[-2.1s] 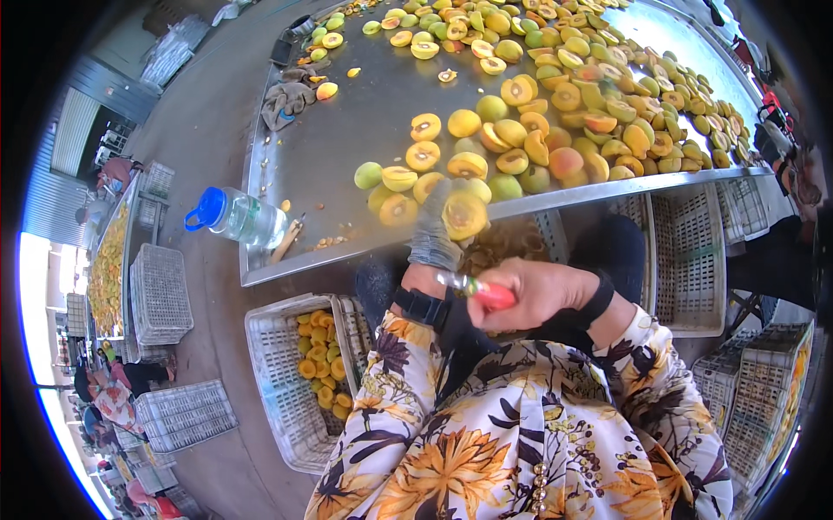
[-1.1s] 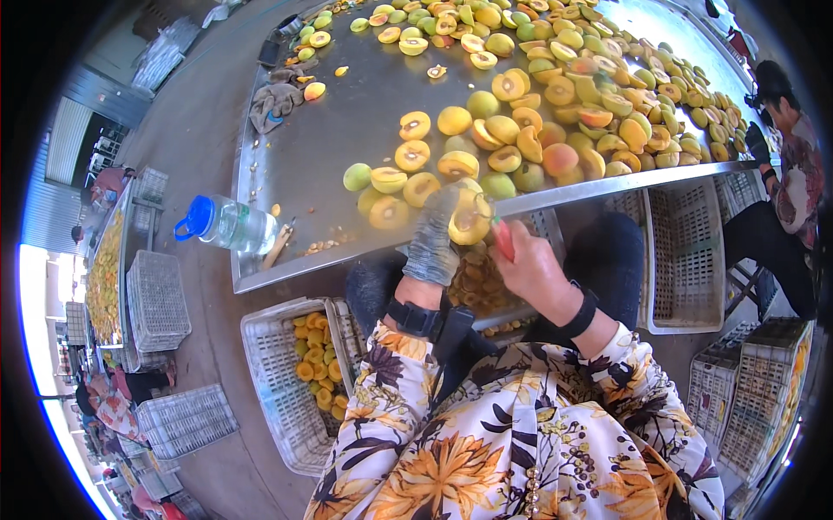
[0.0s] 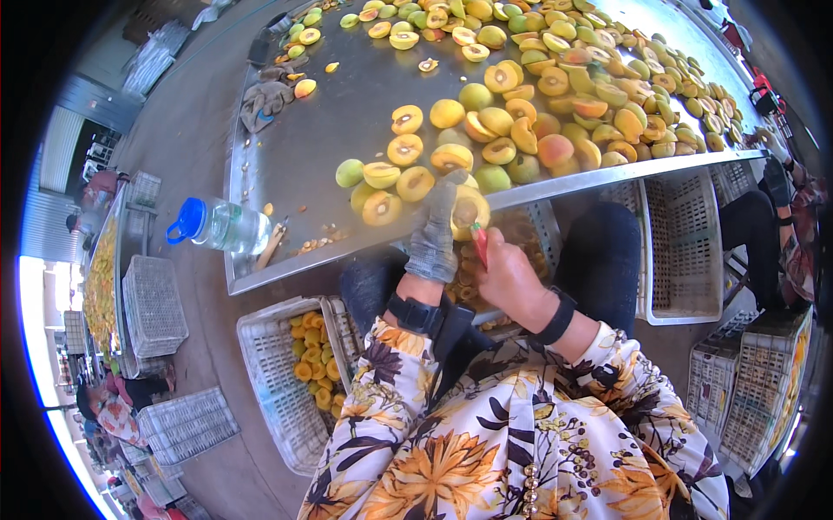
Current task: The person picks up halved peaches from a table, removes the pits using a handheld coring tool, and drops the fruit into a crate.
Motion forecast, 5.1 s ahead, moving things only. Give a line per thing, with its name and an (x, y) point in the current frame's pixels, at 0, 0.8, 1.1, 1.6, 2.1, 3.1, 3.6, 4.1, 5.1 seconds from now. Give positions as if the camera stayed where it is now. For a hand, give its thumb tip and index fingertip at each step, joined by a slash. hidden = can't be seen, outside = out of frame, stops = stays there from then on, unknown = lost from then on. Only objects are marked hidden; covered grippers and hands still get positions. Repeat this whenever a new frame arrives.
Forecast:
yellow peach half: (469, 213) (454, 223) (455, 215) (450, 213) (455, 211) (446, 217) (436, 218) (455, 209) (431, 210)
red-handled coring tool: (480, 243) (472, 243) (475, 240) (499, 220) (478, 238) (465, 239) (451, 243) (451, 261) (485, 246)
left hand: (445, 186)/(455, 173) (444, 192)/(454, 187) (437, 182)/(449, 176) (428, 181)/(439, 175) (428, 184)/(439, 171) (414, 175)/(442, 176) (418, 179)/(428, 178) (446, 208)/(444, 196) (431, 182)/(441, 173)
right hand: (479, 256)/(489, 243) (481, 252)/(483, 239) (477, 255)/(481, 236) (486, 235)/(505, 214) (476, 248)/(484, 234) (470, 254)/(474, 240) (457, 262)/(459, 245) (462, 264)/(459, 256) (490, 259)/(498, 235)

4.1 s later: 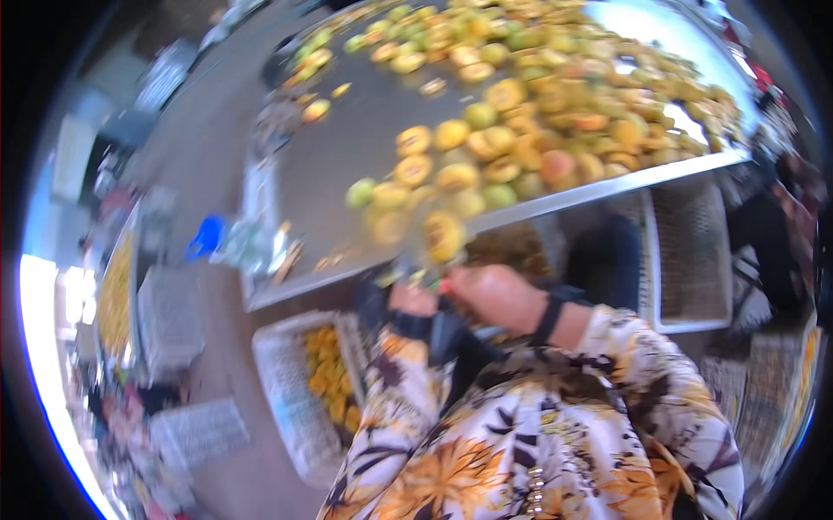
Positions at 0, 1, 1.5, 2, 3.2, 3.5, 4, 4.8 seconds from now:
yellow peach half: (444, 237) (422, 239) (365, 303) (319, 476) (345, 394) (358, 335) (436, 271) (438, 270)
red-handled coring tool: (441, 285) (471, 270) (445, 281) (386, 391) (438, 356) (433, 318) (497, 266) (460, 298)
left hand: (435, 237)/(433, 225) (420, 213)/(430, 203) (332, 291)/(337, 280) (284, 489)/(287, 474) (296, 395)/(310, 363) (329, 321)/(345, 295) (396, 255)/(405, 241) (405, 264)/(412, 244)
right hand: (452, 288)/(449, 281) (476, 281)/(483, 258) (440, 296)/(439, 282) (397, 405)/(384, 400) (431, 371)/(437, 363) (429, 335)/(429, 303) (490, 281)/(486, 252) (461, 311)/(463, 298)

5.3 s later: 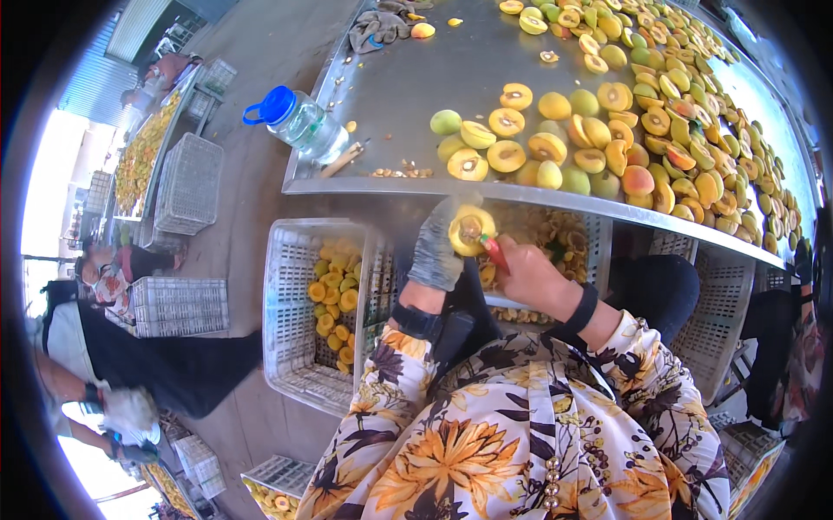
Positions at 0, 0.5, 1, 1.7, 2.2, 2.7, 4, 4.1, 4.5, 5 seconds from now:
yellow peach half: (471, 231) (482, 228) (464, 226) (494, 222) (487, 234) (491, 240) (486, 233) (490, 234) (495, 232) (430, 230)
red-handled coring tool: (493, 251) (494, 256) (478, 255) (509, 251) (494, 265) (499, 272) (500, 265) (503, 266) (504, 267) (432, 288)
left hand: (448, 196)/(466, 192) (460, 193)/(472, 192) (465, 201)/(474, 197) (478, 195)/(484, 192) (471, 198)/(482, 204) (479, 206)/(487, 206) (478, 207)/(486, 202) (479, 208)/(488, 203) (486, 217)/(491, 207) (415, 208)/(443, 209)
right hand: (502, 269)/(503, 250) (499, 270)/(503, 260) (494, 266)/(489, 255) (508, 264)/(503, 245) (495, 288)/(494, 282) (500, 295)/(500, 290) (498, 276)/(505, 266) (497, 275)/(505, 263) (494, 278)/(502, 265) (702, 356)/(703, 368)

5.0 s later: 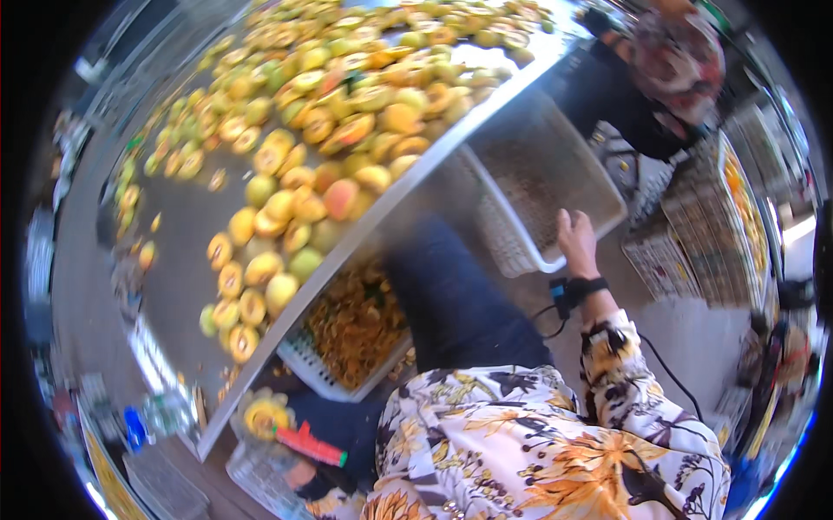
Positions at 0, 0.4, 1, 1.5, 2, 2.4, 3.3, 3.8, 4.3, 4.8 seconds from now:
yellow peach half: (265, 417) (269, 373) (235, 371) (279, 361) (256, 391) (251, 407) (251, 405) (245, 404) (256, 379) (252, 391)
red-handled coring tool: (310, 445) hidden hidden hidden hidden hidden hidden (306, 417) (245, 322) (238, 350)
empty white plastic crate: (544, 185) (520, 161) (483, 169) stops
left hand: (242, 419)/(258, 395) (231, 353)/(252, 332) (210, 362)/(230, 340) (257, 357)/(261, 344) (237, 395)/(244, 378) (219, 407)/(238, 380) (217, 407)/(233, 380) (210, 408)/(224, 376) (233, 380)/(234, 369) (223, 392)/(229, 380)
right hand: (556, 214)/(571, 215) (507, 219)/(526, 224) (471, 206)/(470, 212) (318, 304)/(310, 294) (350, 373)/(350, 360) (354, 371)/(344, 350) (351, 377)/(343, 373) (318, 424)/(300, 406) (246, 342)/(240, 331) (240, 336)/(220, 343)

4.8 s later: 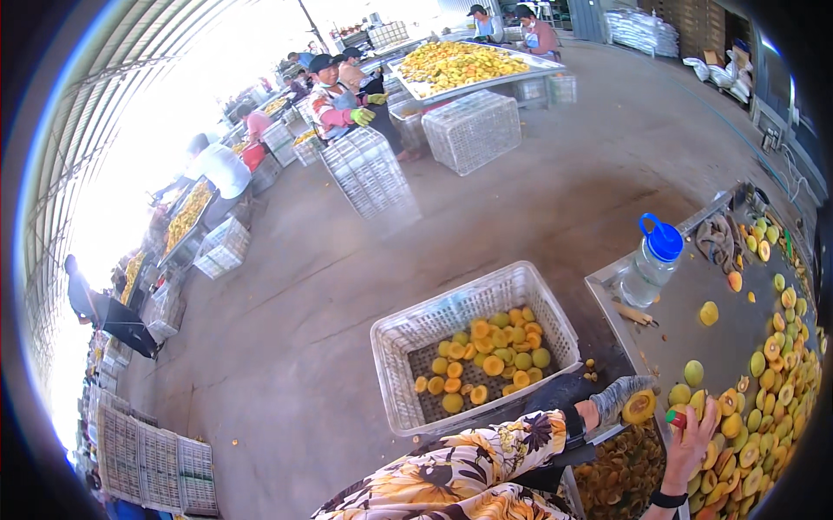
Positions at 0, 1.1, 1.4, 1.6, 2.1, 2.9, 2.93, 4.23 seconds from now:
red-handled coring tool: (677, 419) (669, 433) (668, 437) (668, 438) (688, 433) (642, 441) stops
left hand: (652, 376)/(656, 385) (649, 375)/(652, 382) (647, 370)/(650, 381) (647, 371)/(650, 381) (635, 371)/(642, 376) (645, 372)/(657, 389) (644, 371)/(657, 388) (650, 379)/(657, 392)
right hand: (684, 425)/(692, 407) (680, 417)/(688, 413) (684, 414)/(692, 423) (683, 417)/(693, 425) (693, 424)/(700, 419) (637, 443)/(656, 435) (634, 443)/(652, 436) (631, 449)/(647, 444)

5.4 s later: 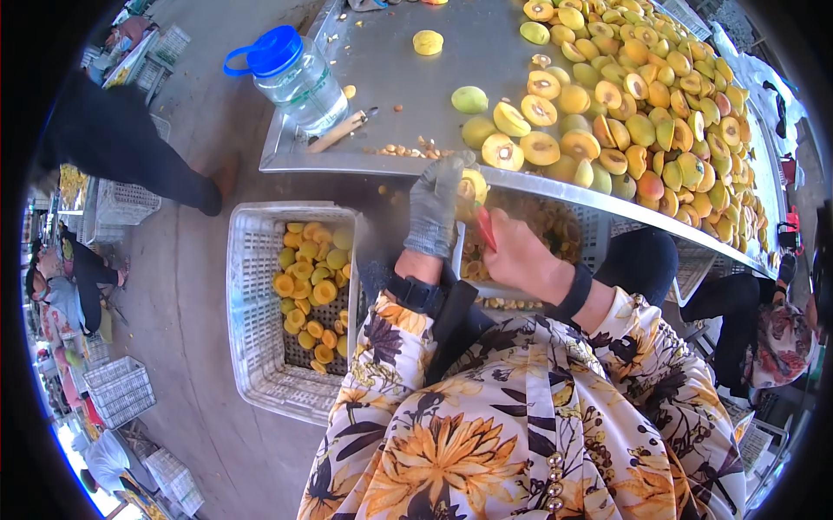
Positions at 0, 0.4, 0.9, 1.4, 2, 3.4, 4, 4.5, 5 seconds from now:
yellow peach half: (470, 191) (458, 192) (460, 193) (470, 198) (482, 196) (491, 216) (473, 188) (489, 189) (496, 216)
red-handled coring tool: (485, 225) (477, 220) (476, 226) (483, 231) (495, 235) (517, 237) (513, 216) (518, 220) (524, 244)
left hand: (453, 162)/(465, 156) (435, 155)/(451, 159) (434, 158)/(444, 158) (467, 173)/(465, 165) (469, 160)/(473, 163) (485, 166)/(495, 172) (469, 175)/(460, 157) (473, 169)/(479, 152) (480, 162)/(507, 181)
right hand: (489, 241)/(495, 225) (493, 239)/(490, 219) (484, 252)/(483, 242) (488, 259)/(491, 246) (493, 261)/(496, 254) (516, 243)/(519, 227) (501, 231)/(517, 206) (515, 235)/(526, 220) (530, 256)/(527, 234)

